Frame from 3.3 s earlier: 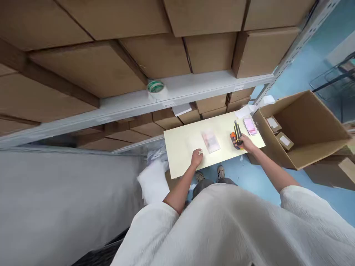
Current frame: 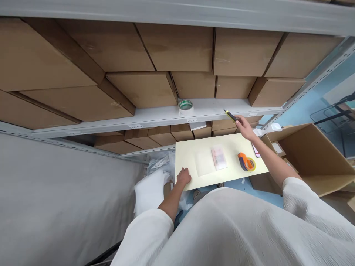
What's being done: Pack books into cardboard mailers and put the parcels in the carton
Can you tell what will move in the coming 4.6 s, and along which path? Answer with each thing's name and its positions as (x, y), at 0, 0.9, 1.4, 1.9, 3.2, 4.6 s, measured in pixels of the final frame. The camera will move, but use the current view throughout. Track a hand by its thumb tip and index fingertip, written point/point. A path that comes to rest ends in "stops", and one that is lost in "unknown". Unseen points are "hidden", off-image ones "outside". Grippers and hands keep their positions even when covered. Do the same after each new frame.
black and yellow utility knife: (232, 116) (236, 105) stops
small pink book: (219, 158) (219, 158) (219, 156) (218, 156) (207, 159) (183, 154)
translucent wrapping sleeve: (204, 163) (204, 163) (204, 163) (204, 163) (206, 161) (182, 156)
left hand: (187, 177)/(188, 172) (199, 168)/(198, 162) (217, 164)/(217, 159) (221, 165)/(218, 159) (205, 166)/(203, 162) (181, 162)/(180, 156)
right hand: (235, 121)/(234, 117) (235, 116)/(232, 115) (225, 157)/(223, 153) (221, 154)/(220, 153) (213, 163)/(213, 161) (191, 160)/(190, 158)

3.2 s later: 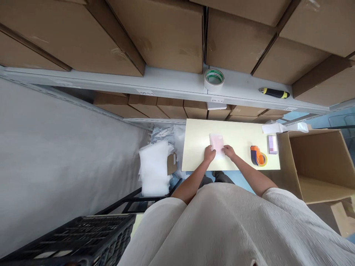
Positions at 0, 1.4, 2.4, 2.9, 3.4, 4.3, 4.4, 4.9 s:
small pink book: (217, 144) (194, 133) (198, 134) stops
translucent wrapping sleeve: (216, 146) (194, 136) hidden hidden hidden hidden hidden hidden
left hand: (214, 150)/(212, 145) (190, 142)/(189, 134) (202, 168)/(201, 160) (183, 211)/(176, 204) outside outside outside outside
right hand: (222, 149)/(222, 147) (201, 142)/(200, 139) (216, 162)/(213, 159) (189, 198)/(185, 196) outside outside outside outside

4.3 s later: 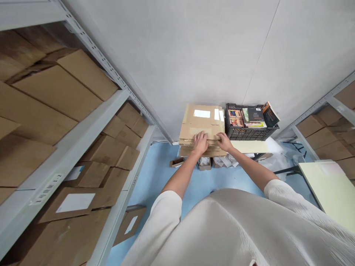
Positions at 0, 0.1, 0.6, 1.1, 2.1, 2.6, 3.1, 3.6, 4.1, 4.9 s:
small cardboard mailer box with white labels: (203, 122) (203, 122) (202, 122) (202, 119) (254, 119) (337, 156) outside outside (346, 183) (335, 186)
left hand: (207, 142)/(209, 134) (206, 142)/(208, 134) (207, 141)/(208, 135) (203, 135)/(209, 129) (244, 129)/(252, 125) (317, 160)/(327, 162) (347, 186)/outside (335, 171)/(340, 176) (320, 166)/(326, 169) (316, 173)/(316, 170)
right hand: (218, 142)/(215, 136) (217, 141)/(215, 135) (216, 141)/(211, 136) (216, 136)/(212, 131) (265, 136)/(260, 129) (341, 178)/(337, 168) outside (335, 181)/(334, 182) (335, 186)/(333, 186) (352, 206)/outside

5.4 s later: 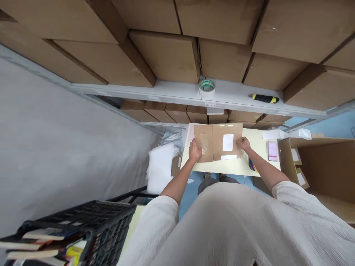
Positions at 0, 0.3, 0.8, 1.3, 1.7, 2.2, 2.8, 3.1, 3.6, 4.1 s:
small cardboard mailer box with white labels: (218, 142) (226, 137) (226, 143) (225, 144) (226, 146) (227, 144) (225, 148) stops
left hand: (201, 147)/(196, 139) (207, 132)/(204, 128) (210, 135)/(211, 130) (208, 143)/(208, 135) (212, 148)/(206, 131) (215, 141)/(214, 130) (213, 146)/(213, 134) (215, 148)/(215, 138) (227, 156)/(231, 149) (226, 154)/(228, 147)
right hand: (237, 140)/(240, 140) (243, 143)/(247, 142) (246, 147)/(245, 147) (243, 147)/(248, 131) (247, 142)/(241, 139) (241, 149)/(241, 139) (241, 152)/(238, 142) (240, 153)/(238, 143) (247, 155)/(247, 149) (250, 165)/(251, 164)

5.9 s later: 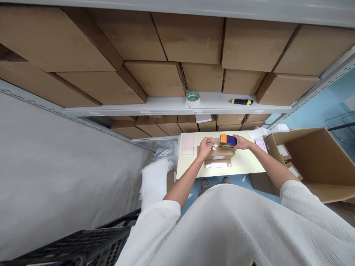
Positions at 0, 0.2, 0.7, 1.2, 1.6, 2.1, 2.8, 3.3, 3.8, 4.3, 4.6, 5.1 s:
orange and blue tape dispenser: (228, 140) (229, 141) (226, 141) (222, 140) (220, 141) (219, 141) (219, 142) (220, 142) (237, 143) (251, 144) (243, 145) (239, 146)
left hand: (213, 142)/(213, 139) (219, 139)/(215, 137) (215, 142)/(211, 136) (199, 143)/(194, 138) (196, 147)/(192, 143) (204, 147)/(200, 143) (204, 147)/(202, 142) (211, 153)/(208, 137) stops
right hand: (233, 149)/(232, 141) (233, 149)/(232, 142) (233, 149)/(230, 142) (231, 148)/(228, 141) (229, 147)/(227, 141) (229, 147)/(226, 141) (226, 147)/(226, 141) (229, 148)/(227, 142) (247, 148)/(243, 143) (260, 147)/(256, 143) (251, 150)/(246, 144) (241, 152)/(239, 144)

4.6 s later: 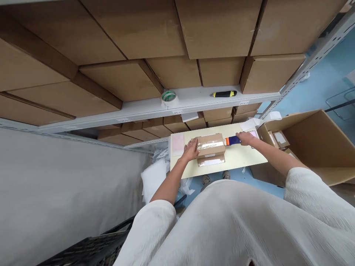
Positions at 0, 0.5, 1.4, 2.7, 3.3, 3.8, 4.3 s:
small cardboard mailer box with white labels: (211, 149) (210, 149) (211, 150) (206, 144) (208, 144) (206, 139) (205, 150)
orange and blue tape dispenser: (233, 140) (229, 142) (242, 145) (242, 148) stops
left hand: (199, 152)/(198, 138) (200, 152)/(198, 138) (200, 152)/(198, 138) (196, 140)/(188, 131) (197, 149)/(188, 141) (193, 141)/(181, 134) (186, 145)/(187, 138)
right hand: (243, 144)/(237, 138) (232, 147)/(230, 139) (240, 149)/(243, 146) (218, 135)/(224, 127) (223, 144)/(228, 137) (221, 136)/(227, 129) (229, 138)/(230, 133)

